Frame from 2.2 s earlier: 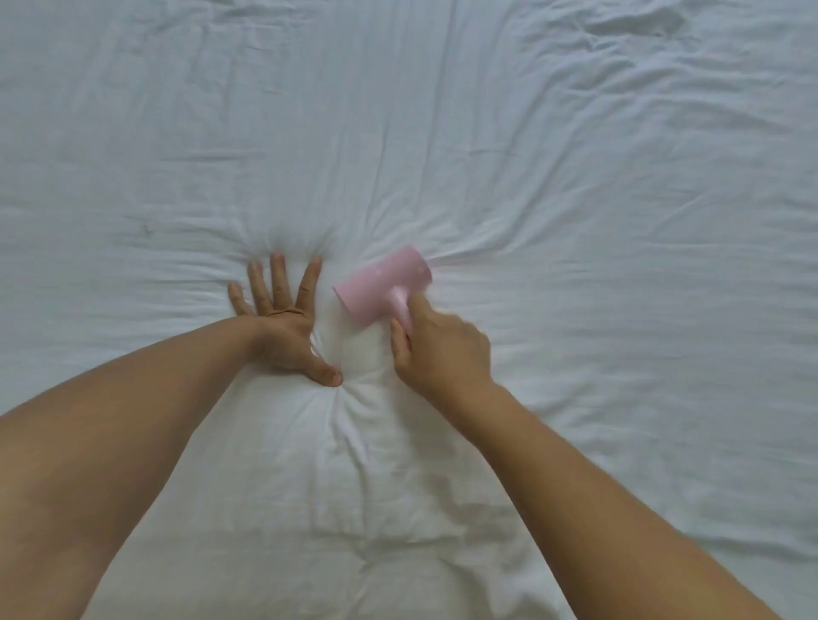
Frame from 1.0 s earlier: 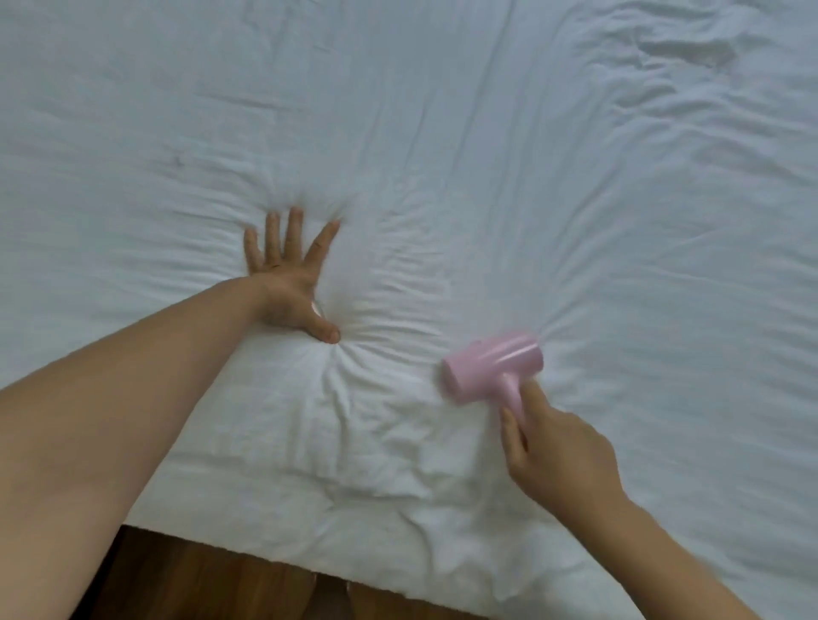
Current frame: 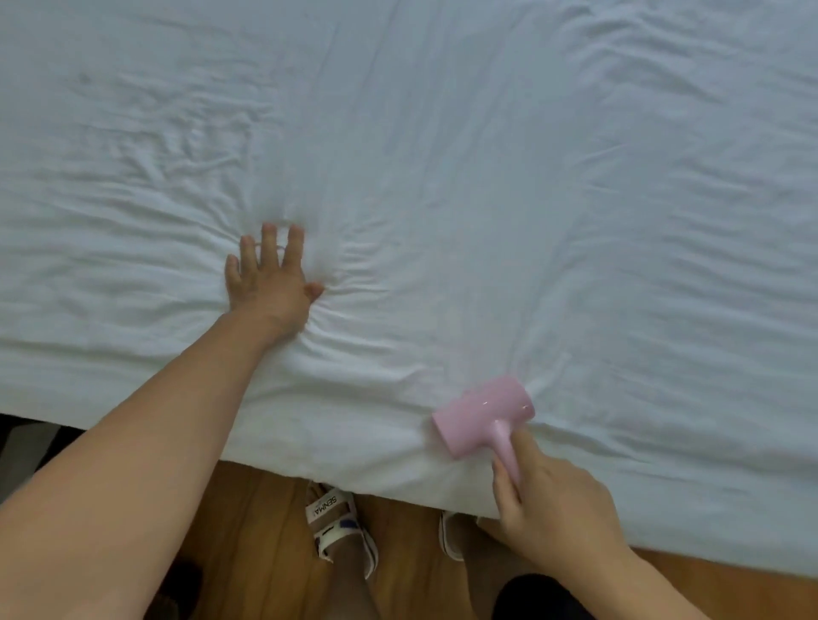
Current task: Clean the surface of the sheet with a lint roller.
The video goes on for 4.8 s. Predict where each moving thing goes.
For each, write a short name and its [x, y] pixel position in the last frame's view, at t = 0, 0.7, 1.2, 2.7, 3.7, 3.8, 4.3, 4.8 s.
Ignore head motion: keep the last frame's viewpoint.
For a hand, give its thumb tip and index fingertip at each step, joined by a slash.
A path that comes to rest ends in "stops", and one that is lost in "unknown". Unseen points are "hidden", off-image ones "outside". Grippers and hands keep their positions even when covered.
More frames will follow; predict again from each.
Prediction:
pink lint roller: [488, 422] [500, 427] [481, 244] [481, 293] [344, 382] [344, 442] [301, 63] [332, 174]
left hand: [318, 282]/[294, 225] [298, 310]/[302, 232] [300, 307]/[298, 229] [274, 323]/[277, 296] [210, 337]/[200, 301] [181, 307]/[163, 275] [266, 230]/[223, 144] [268, 232]/[226, 142]
right hand: [497, 469]/[498, 443] [499, 473]/[505, 434] [475, 268]/[490, 278] [469, 323]/[487, 333] [331, 421]/[350, 404] [323, 471]/[360, 455] [301, 86]/[325, 100] [322, 205]/[340, 187]

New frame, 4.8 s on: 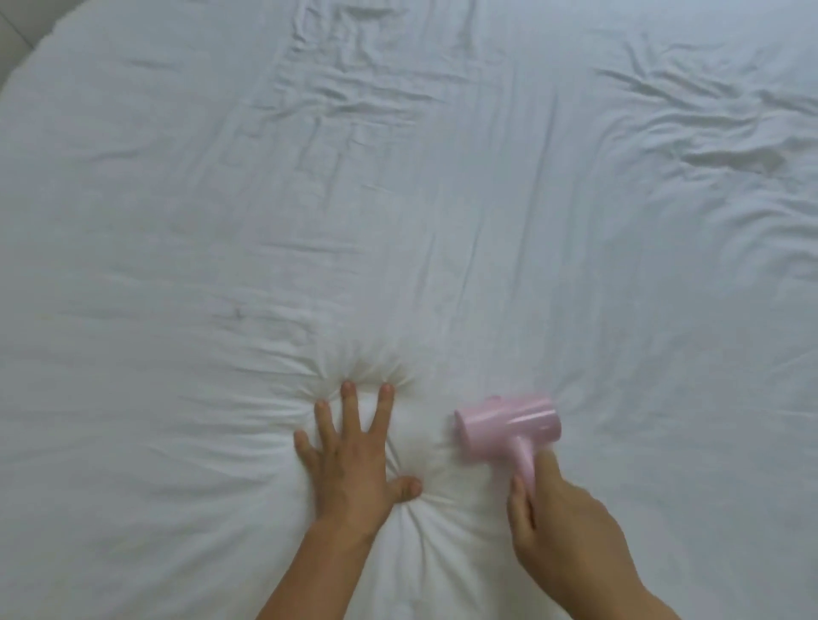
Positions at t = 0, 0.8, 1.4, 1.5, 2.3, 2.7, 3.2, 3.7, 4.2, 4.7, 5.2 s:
pink lint roller: [511, 432] [396, 265] [332, 270] [255, 290] [374, 323] [238, 351] [67, 199] [197, 374] [24, 219] [33, 234] outside
left hand: [422, 476]/[380, 380] [378, 410]/[375, 377] [154, 394]/[164, 389] [142, 399]/[150, 397] [111, 444]/[127, 439] [130, 464]/[146, 450] [55, 417]/[70, 385] [19, 367]/outside [21, 371]/outside [14, 374]/outside [23, 378]/outside
right hand: [510, 480]/[520, 445] [449, 269]/[419, 256] [384, 258]/[347, 251] [304, 275]/[268, 269] [427, 354]/[400, 321] [266, 381]/[258, 359] [95, 219]/[96, 215] [199, 425]/[199, 386] [45, 231]/[46, 217] [51, 259]/[47, 245] [8, 194]/[16, 188]

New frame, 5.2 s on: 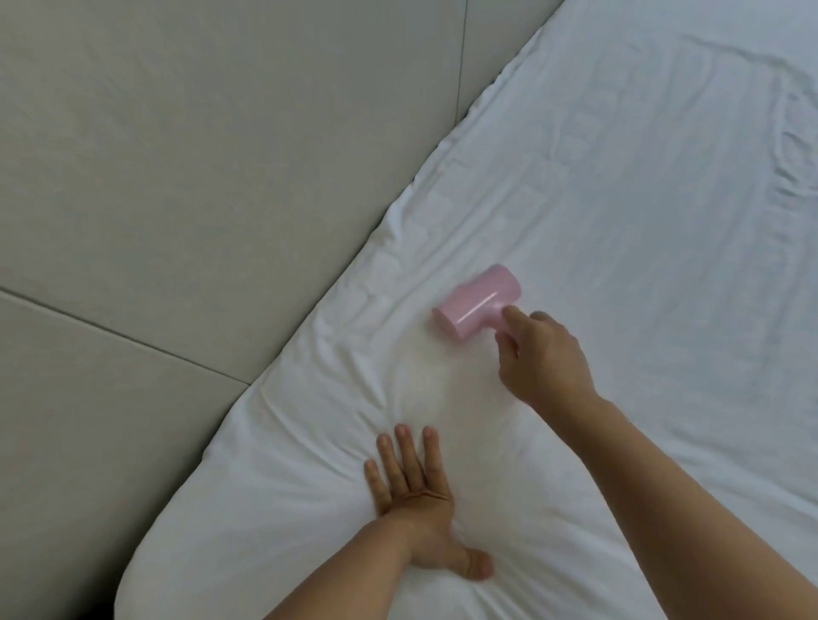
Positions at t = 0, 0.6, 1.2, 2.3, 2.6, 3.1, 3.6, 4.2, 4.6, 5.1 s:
pink lint roller: [482, 306] [550, 376] [432, 242] outside [332, 595] [255, 520] outside outside outside outside
left hand: [492, 574]/[421, 433] [487, 569]/[419, 434] [488, 564]/[420, 432] outside outside outside outside outside outside outside
right hand: [507, 335]/[505, 323] [590, 405]/[591, 393] [446, 264]/[452, 256] outside outside/[370, 613] [282, 545]/[293, 514] outside outside outside outside

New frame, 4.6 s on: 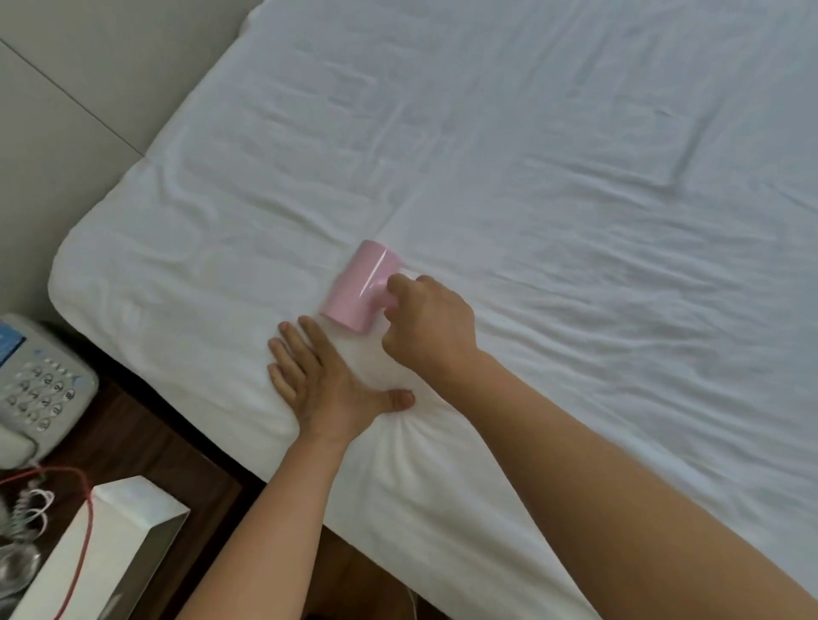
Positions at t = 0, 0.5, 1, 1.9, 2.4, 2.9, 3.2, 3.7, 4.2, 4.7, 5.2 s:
pink lint roller: [366, 289] [587, 284] [370, 228] [501, 125] [377, 214] [452, 234] [352, 179] [472, 173] [517, 246] [453, 135] [548, 231]
left hand: [423, 391]/[296, 321] [423, 378]/[297, 311] [411, 333]/[300, 273] [412, 325]/[297, 275] [413, 325]/[297, 274] [410, 329]/[298, 276] [412, 327]/[298, 275] stops
right hand: [400, 317]/[399, 310] [655, 308]/[622, 282] [425, 239]/[399, 218] [563, 123]/[526, 111] [429, 188]/[394, 186] [493, 261]/[480, 245] [383, 190]/[378, 185] [496, 194]/[496, 202] [552, 268]/[544, 271] [468, 152]/[473, 149] [571, 253]/[576, 272]

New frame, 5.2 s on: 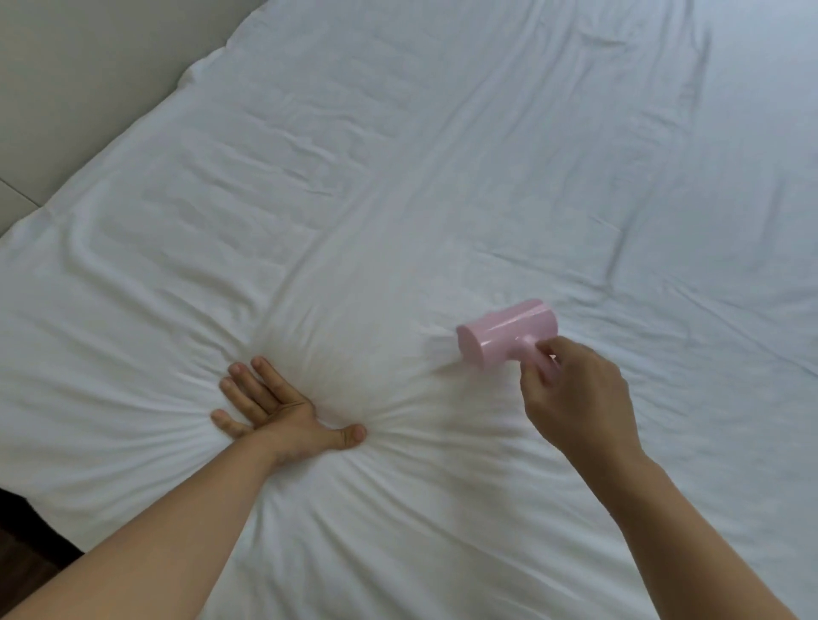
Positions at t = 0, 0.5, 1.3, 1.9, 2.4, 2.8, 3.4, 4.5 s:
pink lint roller: [513, 336] [543, 367] [399, 325] [468, 376] [515, 355] [621, 425] [581, 429] [509, 377]
left hand: [382, 429]/[248, 365] [382, 431]/[248, 365] [374, 429]/[243, 368] [373, 426]/[240, 364] [380, 431]/[247, 365] [475, 441]/[467, 420] [529, 475]/[515, 432] [361, 400]/[307, 361]
right hand: [535, 360]/[541, 379] [569, 388]/[579, 398] [432, 347]/[444, 360] [502, 393]/[506, 397] [545, 371]/[551, 370] [647, 459]/[624, 469] [611, 481]/[556, 474] [543, 407]/[548, 408]

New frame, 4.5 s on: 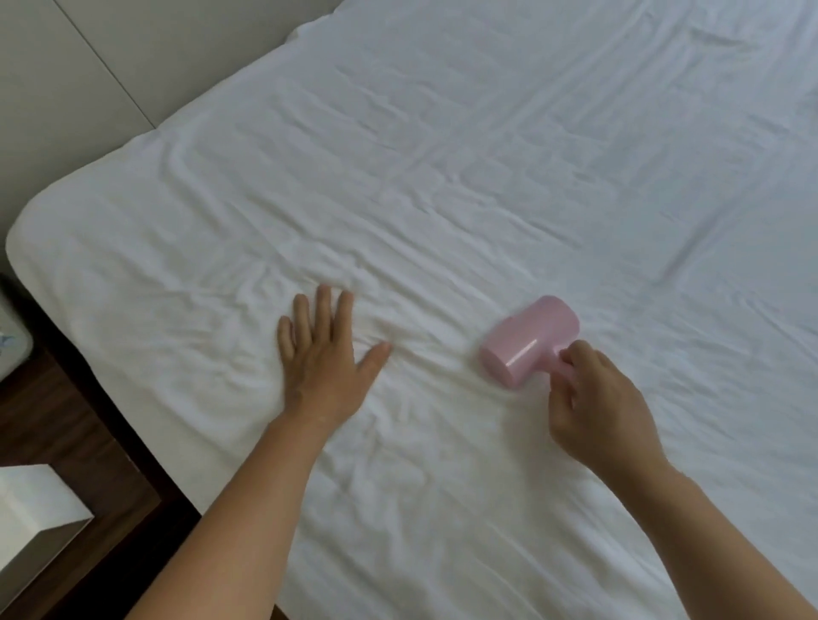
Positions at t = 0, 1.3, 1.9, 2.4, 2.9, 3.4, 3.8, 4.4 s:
pink lint roller: [534, 345] [425, 291] [541, 269] [481, 188] [565, 274] [618, 314] [721, 494] [620, 493]
left hand: [383, 338]/[341, 291] [355, 343]/[331, 305] [359, 342]/[336, 307] [463, 321]/[394, 238] [463, 324]/[393, 249] [462, 322]/[391, 248] [456, 326]/[407, 273] [431, 471]/[396, 409]
right hand: [564, 383]/[569, 382] [460, 317]/[462, 315] [567, 294]/[576, 299] [500, 209]/[509, 216] [594, 297]/[607, 304] [648, 346]/[658, 348] [748, 567]/[753, 538] [675, 545]/[657, 526]

